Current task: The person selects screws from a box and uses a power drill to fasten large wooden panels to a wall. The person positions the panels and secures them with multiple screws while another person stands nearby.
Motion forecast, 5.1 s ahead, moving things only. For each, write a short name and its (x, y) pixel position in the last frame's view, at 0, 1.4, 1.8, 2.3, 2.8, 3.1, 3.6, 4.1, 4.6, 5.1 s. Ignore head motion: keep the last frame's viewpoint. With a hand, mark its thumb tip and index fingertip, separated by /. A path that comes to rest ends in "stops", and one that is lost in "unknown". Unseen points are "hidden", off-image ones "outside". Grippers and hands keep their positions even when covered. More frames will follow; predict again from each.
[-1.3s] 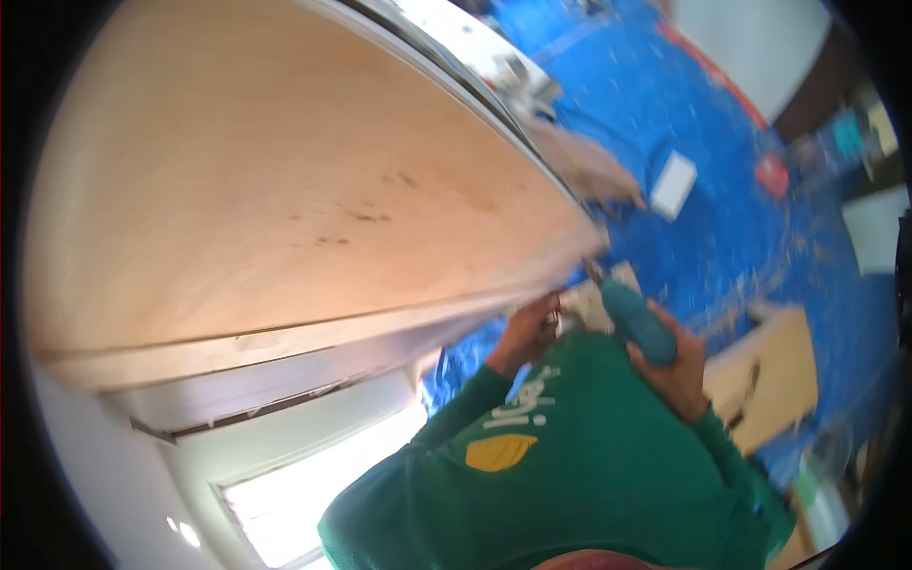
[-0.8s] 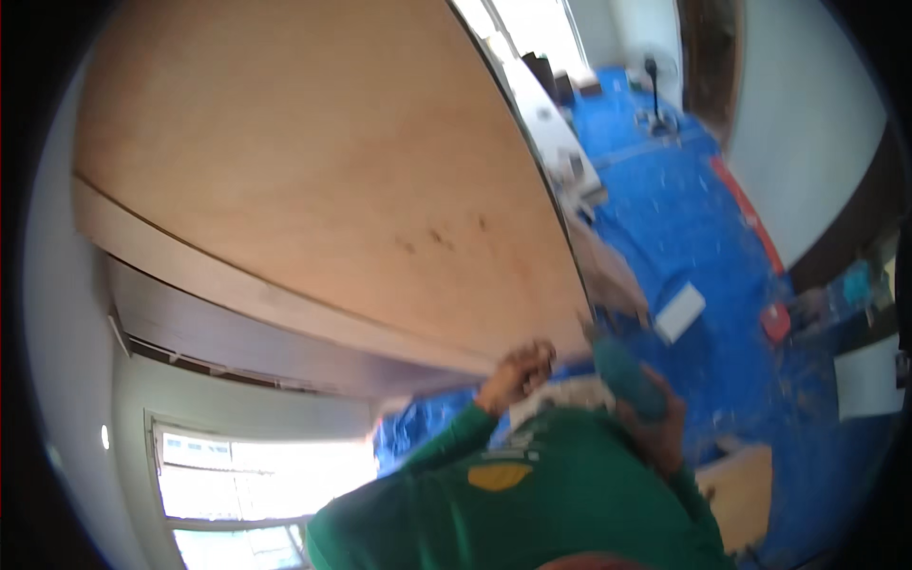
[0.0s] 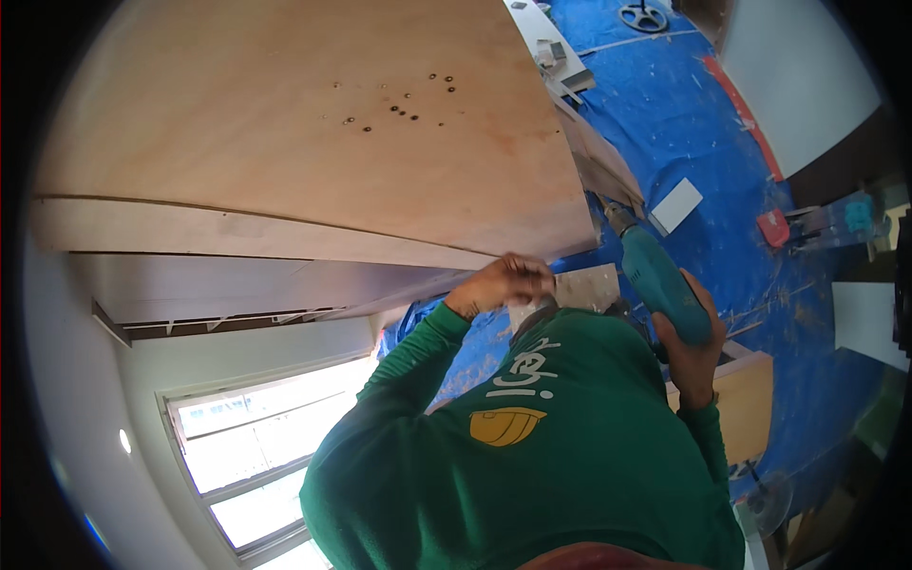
teal corded power drill: (656, 276) (653, 263) (645, 277) (619, 270) (576, 201) (558, 163) (540, 159) (541, 163) (561, 170) (598, 151)
black screw: hidden (540, 162) (549, 165) (530, 144) outside outside outside outside outside outside
left hand: (551, 286)/(554, 292) (523, 141)/(542, 155) (526, 136)/(546, 154) (514, 124)/(534, 147) outside outside outside outside outside (550, 196)/(628, 113)
right hand: (660, 316)/(684, 271) (664, 314)/(688, 252) (652, 326)/(677, 264) (622, 328)/(657, 272) (573, 297)/(664, 219) (557, 274)/(652, 168) (549, 273)/(635, 159) (541, 279)/(633, 156) (555, 279)/(636, 174) (577, 269)/(671, 166)

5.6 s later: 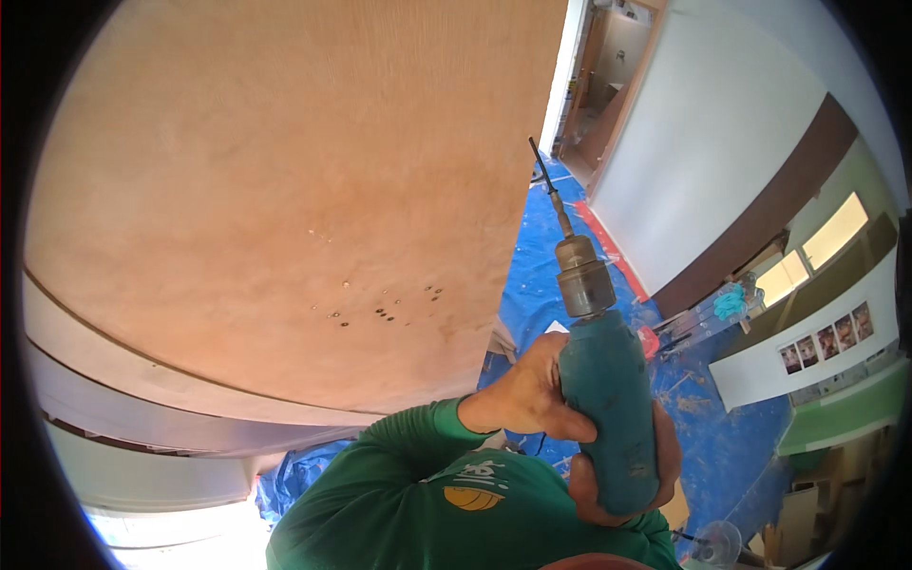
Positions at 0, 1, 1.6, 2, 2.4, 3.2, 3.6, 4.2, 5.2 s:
teal corded power drill: (608, 388) (606, 361) (623, 391) (551, 434) (504, 448) (389, 449) (401, 452) (437, 489) (396, 501)
left hand: (583, 451)/(623, 359) (557, 437)/(622, 330) (530, 355)/(548, 362) (452, 495)/(442, 472) (436, 505)/(438, 489) (312, 399)/(300, 417) (310, 414)/(310, 425) (383, 461)/(392, 456) (364, 445)/(375, 453)
right hand: (581, 466)/(662, 406) (570, 429)/(657, 384) (608, 452)/(668, 390) (564, 451)/(563, 422) (520, 462)/(513, 430) (392, 470)/(399, 442) (410, 477)/(415, 443) (448, 510)/(451, 477) (403, 525)/(410, 494)

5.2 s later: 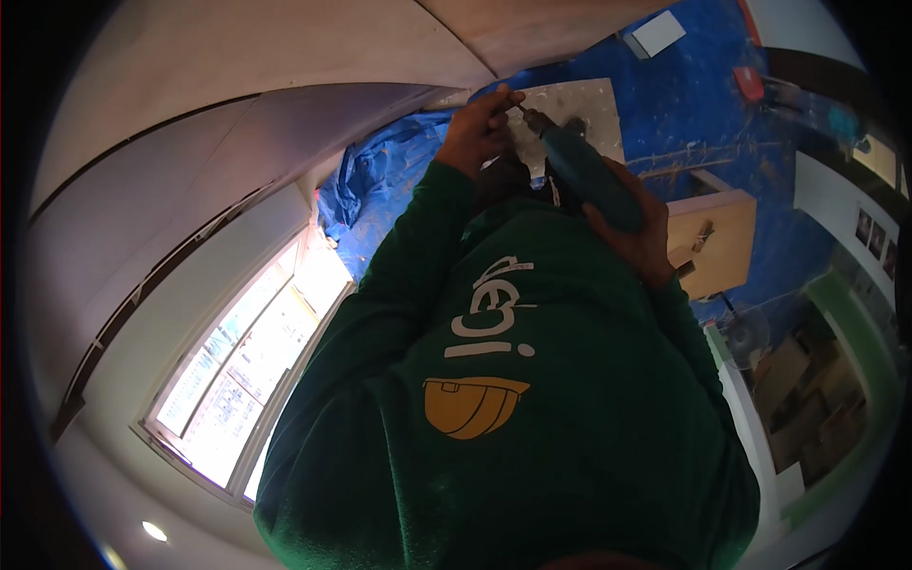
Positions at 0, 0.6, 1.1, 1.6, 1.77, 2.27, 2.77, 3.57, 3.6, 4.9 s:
teal corded power drill: (583, 168) (541, 145) (510, 119) (508, 115) (507, 114) (503, 125) (502, 124) (498, 120) (498, 121) (492, 104)
black screw: (514, 101) (488, 71) (468, 49) (467, 46) (465, 46) (470, 44) stops
left hand: (502, 86)/(517, 99) (484, 66)/(495, 65) (468, 50)/(476, 44) (465, 45)/(476, 42) (465, 49)/(478, 64) (504, 94)/(510, 117) (502, 95)/(507, 116) (501, 89)/(508, 109) (502, 89)/(509, 109) (501, 75)/(503, 94)
right hand: (590, 210)/(607, 158) (542, 183)/(564, 139) (504, 150)/(532, 113) (503, 146)/(531, 109) (500, 148)/(528, 110) (495, 151)/(524, 109) (495, 150)/(523, 109) (491, 146)/(517, 105) (492, 146)/(517, 105) (480, 135)/(508, 88)

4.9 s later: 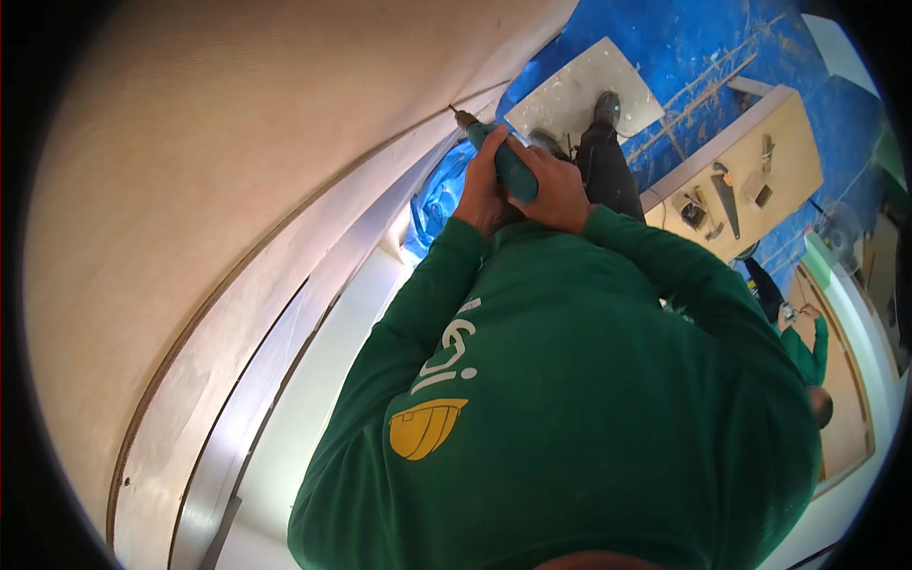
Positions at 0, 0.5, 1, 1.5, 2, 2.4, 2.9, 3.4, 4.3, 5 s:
teal corded power drill: (506, 161) (502, 156) (616, 157) (670, 119) (702, 101) (667, 111) (690, 97) (764, 137) hidden hidden
left hand: (498, 128)/(512, 142) (494, 123)/(509, 134) (488, 189)/(495, 191) (510, 124)/(497, 110) (487, 76)/(490, 68) (537, 156)/(530, 150) (507, 159)/(502, 149) (287, 288)/(296, 250) unknown
right hand: (511, 195)/(511, 141) (509, 184)/(507, 134) (637, 194)/(633, 136) (689, 148)/(675, 97) (723, 129)/(703, 81) (690, 135)/(667, 92) (724, 127)/(691, 69) (810, 192)/(807, 71) unknown

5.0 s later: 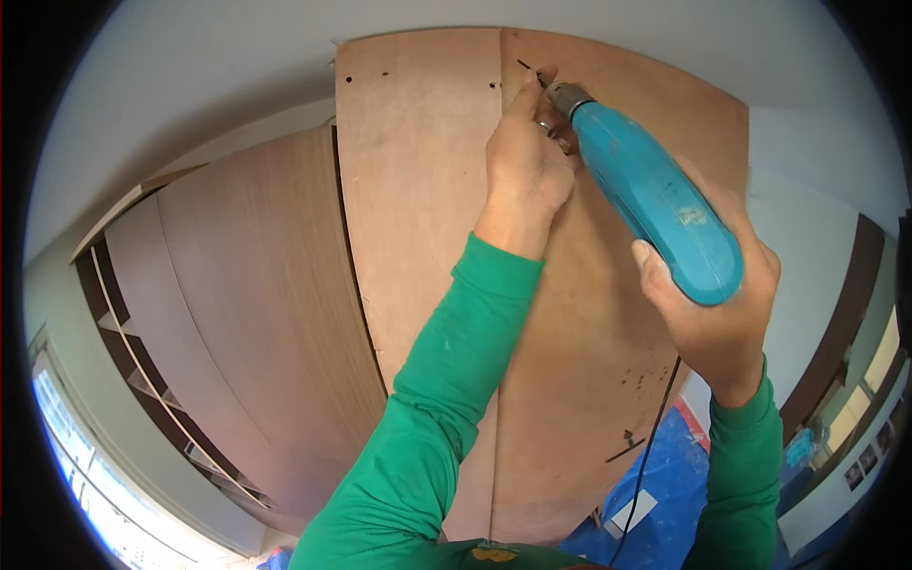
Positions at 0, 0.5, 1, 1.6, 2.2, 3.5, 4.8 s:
teal corded power drill: (644, 192) (637, 185) (639, 188) (661, 169) (649, 160) (603, 131) (624, 510)
black screw: (527, 67) (516, 66) (514, 66) (521, 69) (502, 69) (493, 65) hidden
left hand: (527, 84)/(549, 75) (516, 74)/(539, 72) (516, 78)/(538, 71) (606, 106)/(664, 132) (597, 97)/(664, 129) (533, 86)/(600, 88) (517, 407)/(537, 368)
right hand: (651, 249)/(683, 164) (640, 242)/(664, 159) (640, 245)/(666, 159) (664, 226)/(686, 143) (652, 221)/(680, 133) (605, 181)/(615, 108) (643, 526)/(639, 492)

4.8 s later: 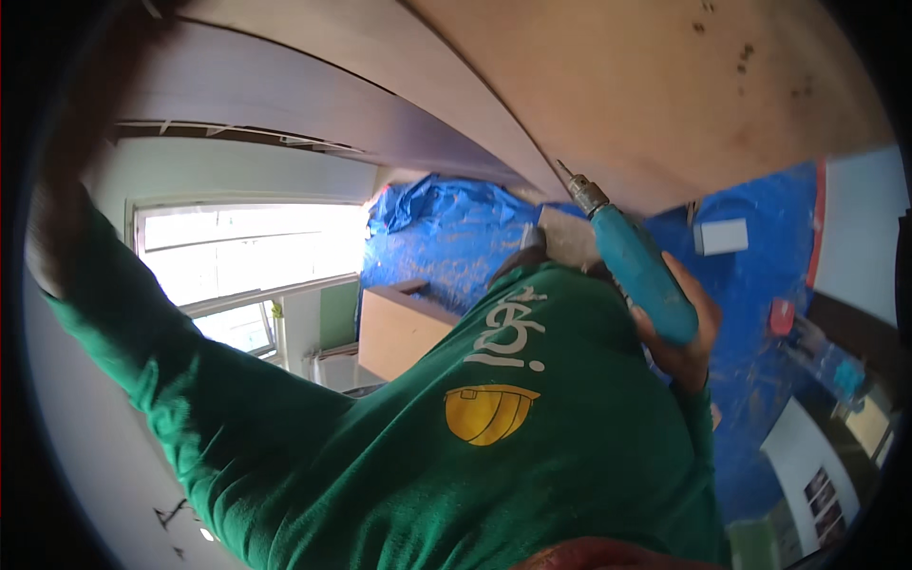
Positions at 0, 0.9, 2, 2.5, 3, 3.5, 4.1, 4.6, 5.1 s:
teal corded power drill: (636, 266) (637, 283) (604, 368) (564, 543) (563, 519) (544, 397) (512, 377) stops
left hand: (298, 59)/outside outside (527, 232)/(509, 229) (574, 204)/(564, 196) (563, 223)/(556, 214) (583, 337)/(580, 327) (558, 381)/(564, 380) (559, 378)/(560, 377) (561, 394)/(558, 392)
right hand: (643, 311)/(671, 258) (638, 316)/(659, 288) (588, 374)/(612, 369) (550, 538)/(564, 551) (549, 516)/(568, 529) (531, 397)/(548, 398) (532, 371)/(531, 366) stops

